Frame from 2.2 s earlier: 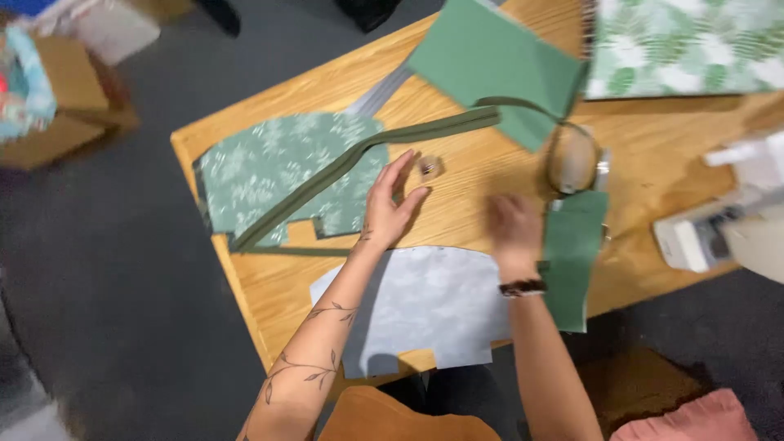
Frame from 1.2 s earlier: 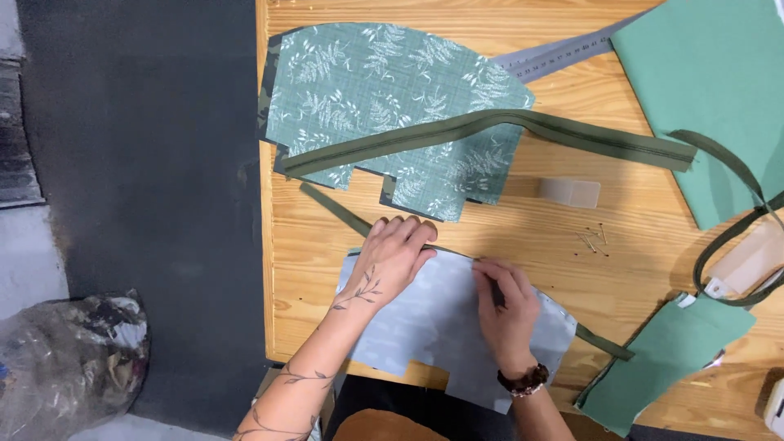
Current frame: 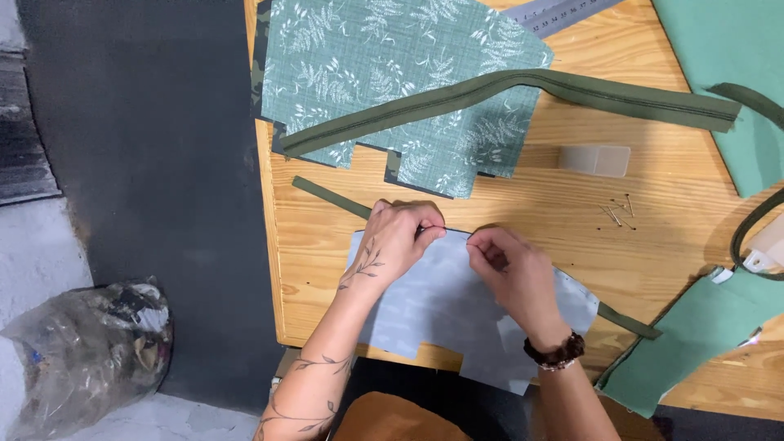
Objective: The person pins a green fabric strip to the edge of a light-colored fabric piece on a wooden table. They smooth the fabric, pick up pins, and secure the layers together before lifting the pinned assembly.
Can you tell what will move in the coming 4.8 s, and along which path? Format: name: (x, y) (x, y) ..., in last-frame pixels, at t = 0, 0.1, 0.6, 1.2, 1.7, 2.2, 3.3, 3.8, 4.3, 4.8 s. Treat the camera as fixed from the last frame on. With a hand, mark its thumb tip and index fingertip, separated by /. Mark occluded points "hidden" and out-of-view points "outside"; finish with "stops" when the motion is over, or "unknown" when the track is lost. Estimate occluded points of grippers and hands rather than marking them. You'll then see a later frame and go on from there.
light blue-gray fabric piece: (463, 301) (463, 302) (463, 303) (462, 304) (463, 306) (465, 305) (472, 311) (455, 300) (456, 306) (444, 304)
narrow olive green strip: (336, 198) (336, 199) (334, 201) (347, 189) (347, 190) (344, 194) (355, 196) (304, 210) (301, 204) (286, 231)
sewing pin: hidden hidden hidden hidden hidden hidden hidden hidden (616, 222) (555, 226)
left hand: (441, 232)/(440, 229) (442, 233)/(440, 228) (442, 234)/(441, 231) (441, 235)/(440, 230) (441, 234)/(440, 235) (439, 233)/(436, 243) (452, 241)/(455, 248) (395, 230)/(400, 223) (394, 230)/(390, 240) (380, 230)/(386, 234)
right hand: (468, 249)/(473, 250) (467, 247)/(472, 249) (471, 248)/(475, 249) (471, 248)/(471, 248) (468, 247)/(470, 245) (467, 245)/(472, 244) (459, 248)/(491, 242) (495, 239)/(505, 241) (615, 236)/(619, 223) (558, 237)/(555, 236)

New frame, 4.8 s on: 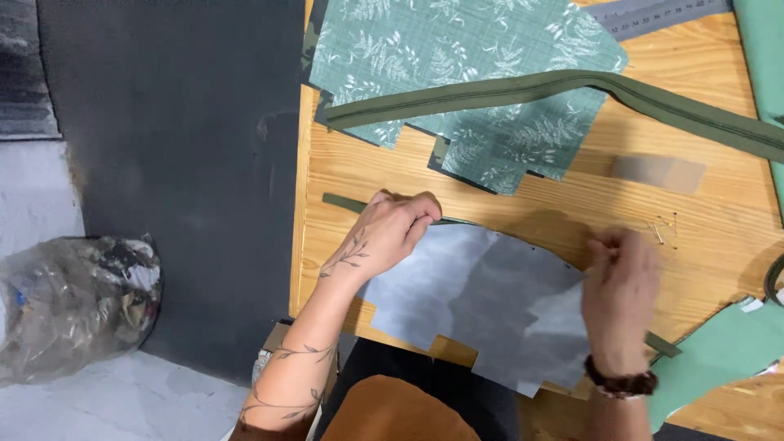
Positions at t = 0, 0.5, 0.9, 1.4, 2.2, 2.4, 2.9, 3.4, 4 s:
narrow olive green strip: (345, 203) (350, 199) (355, 204) (365, 199) (382, 187) (382, 185) (354, 184) (346, 210) (348, 211)
sewing pin: (602, 235) (544, 231) (540, 215) (540, 215) (542, 216) (542, 216) (538, 224) (534, 230) hidden
left hand: (427, 216)/(432, 220) (443, 224)/(445, 226) (462, 230)/(458, 224) (465, 237)/(466, 233) (479, 239)/(482, 235) (479, 238)/(482, 233) (435, 229)/(441, 222) (436, 227)/(439, 220) (439, 221)/(437, 220)
right hand: (603, 247)/(600, 245) (550, 229)/(550, 229) (547, 218)/(543, 214) (506, 243)/(510, 238) (508, 239)/(512, 247) (510, 239)/(514, 246) (541, 222)/(550, 209) (534, 223)/(543, 226) (474, 231)/(474, 228)

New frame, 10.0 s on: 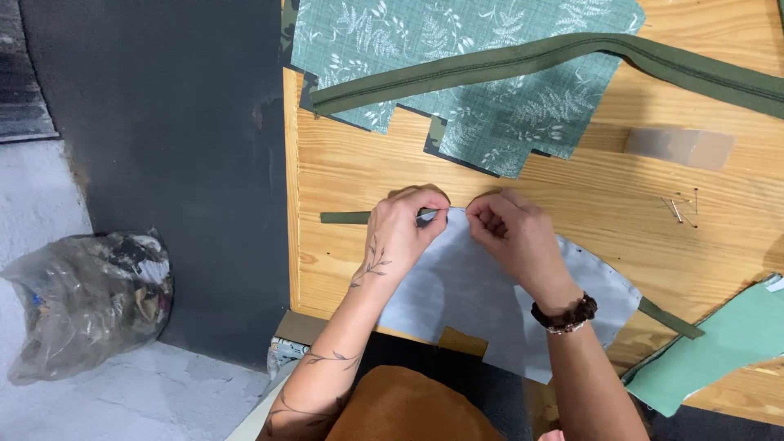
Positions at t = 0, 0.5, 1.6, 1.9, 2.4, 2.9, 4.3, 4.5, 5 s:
light blue-gray fabric piece: (490, 288) (491, 289) (488, 291) (490, 292) (493, 292) (499, 286) (462, 295) (458, 290) (458, 277)
narrow olive green strip: (345, 218) (342, 218) (343, 206) (343, 215) (335, 203) (365, 185) (366, 150) (351, 171) (348, 162)
left hand: (447, 212)/(449, 206) (442, 215)/(446, 208) (440, 226)/(447, 219) (442, 226)/(452, 221) (432, 220)/(449, 214) (484, 288)/(481, 226) (441, 196)/(433, 195) (436, 192)/(435, 197) (413, 180)/(427, 176)
right hand: (469, 219)/(474, 219) (467, 221)/(472, 221) (462, 218)/(467, 222) (459, 220)/(467, 225) (472, 221)/(495, 202) (494, 266)/(512, 231) (482, 248)/(481, 223) (479, 246)/(478, 222) (477, 241)/(475, 215)

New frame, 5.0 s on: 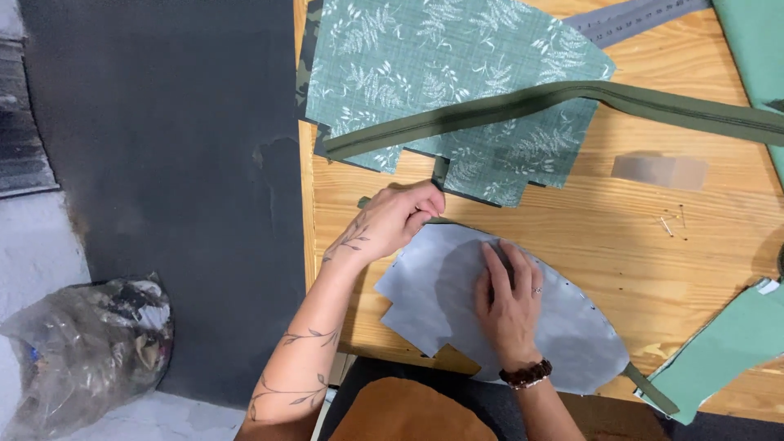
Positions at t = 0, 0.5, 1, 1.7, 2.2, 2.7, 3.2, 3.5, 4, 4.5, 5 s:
light blue-gray fabric piece: (475, 304) (472, 306) (473, 306) (480, 303) (482, 302) (482, 302) (484, 302) (482, 303) (509, 304) (523, 306) (512, 300)
narrow olive green strip: (365, 203) (367, 217) (371, 219) (370, 222) (375, 211) (370, 220) (369, 215) (367, 211) (376, 194) stops
left hand: (427, 216)/(440, 212) (429, 225)/(446, 231) (434, 228)/(452, 229) (456, 227)/(446, 233) (459, 228)/(460, 227) stops
right hand: (489, 268)/(485, 244) (479, 262)/(481, 239) (481, 255)/(486, 231) (488, 242)/(486, 231) (492, 251)/(486, 238) (491, 251)/(486, 239) (491, 254)/(480, 237) (492, 253)/(480, 236) (458, 267)/(456, 244) (430, 285)/(437, 248) (649, 235)/(670, 229)

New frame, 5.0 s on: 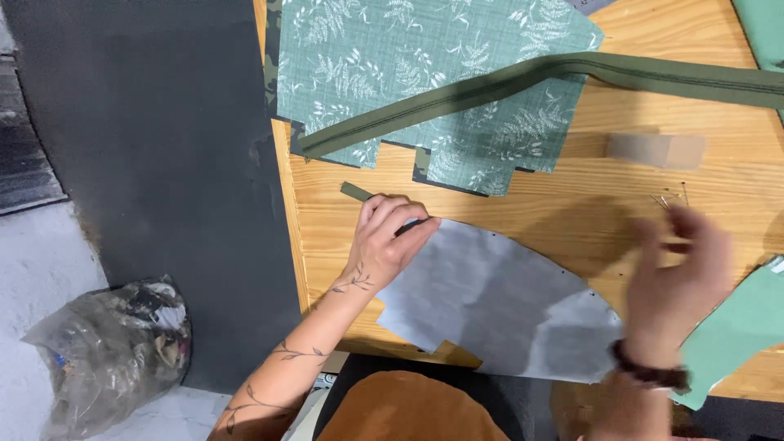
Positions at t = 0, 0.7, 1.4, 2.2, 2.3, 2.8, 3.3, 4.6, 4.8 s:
light blue-gray fabric piece: (500, 296) (503, 298) (481, 303) (480, 307) (480, 308) (486, 312) (490, 316) (492, 307) (487, 306)
narrow olive green strip: (356, 192) (356, 191) (351, 214) (361, 217) (360, 219) (358, 220) (361, 219) (386, 237) (383, 241)
sewing pin: hidden hidden (464, 225) (459, 231) (459, 231) (457, 230) (462, 237) (431, 230) (430, 231)
sewing pin: hidden hidden hidden hidden hidden hidden hidden (658, 206) (639, 212)
left hand: (436, 221)/(438, 222) (444, 223)/(437, 222) (437, 228)/(438, 223) (440, 231)/(437, 232) (440, 230)/(440, 231) (444, 236)/(446, 230) (443, 237)/(454, 236) (403, 241)/(402, 237) (409, 239)/(405, 241)
right hand: (648, 217)/(671, 210) (619, 233)/(615, 221) (472, 237)/(471, 234) (470, 243)/(466, 238) (468, 244)/(466, 239) (470, 235)/(467, 237) (470, 238)/(468, 244) (661, 219)/(665, 215) (650, 212)/(649, 216)

